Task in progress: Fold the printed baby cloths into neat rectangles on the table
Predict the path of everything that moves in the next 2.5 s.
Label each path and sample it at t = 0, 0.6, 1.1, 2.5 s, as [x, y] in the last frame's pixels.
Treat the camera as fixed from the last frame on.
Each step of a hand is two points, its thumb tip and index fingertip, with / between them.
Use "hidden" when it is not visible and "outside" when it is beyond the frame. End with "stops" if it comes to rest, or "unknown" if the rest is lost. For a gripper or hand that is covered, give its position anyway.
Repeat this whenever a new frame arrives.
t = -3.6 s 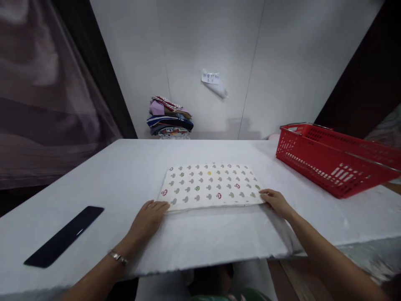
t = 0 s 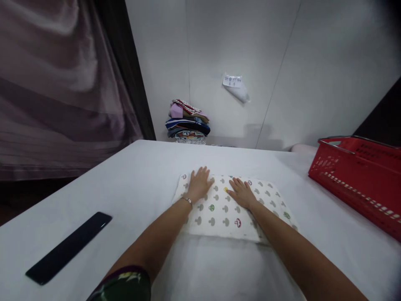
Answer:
left hand: [209, 181]/[206, 172] [214, 186]/[212, 178] [215, 186]/[212, 177] [179, 209]/[173, 210]
right hand: [229, 191]/[230, 182] [217, 187]/[219, 178] [244, 189]/[246, 181] [285, 214]/[292, 221]

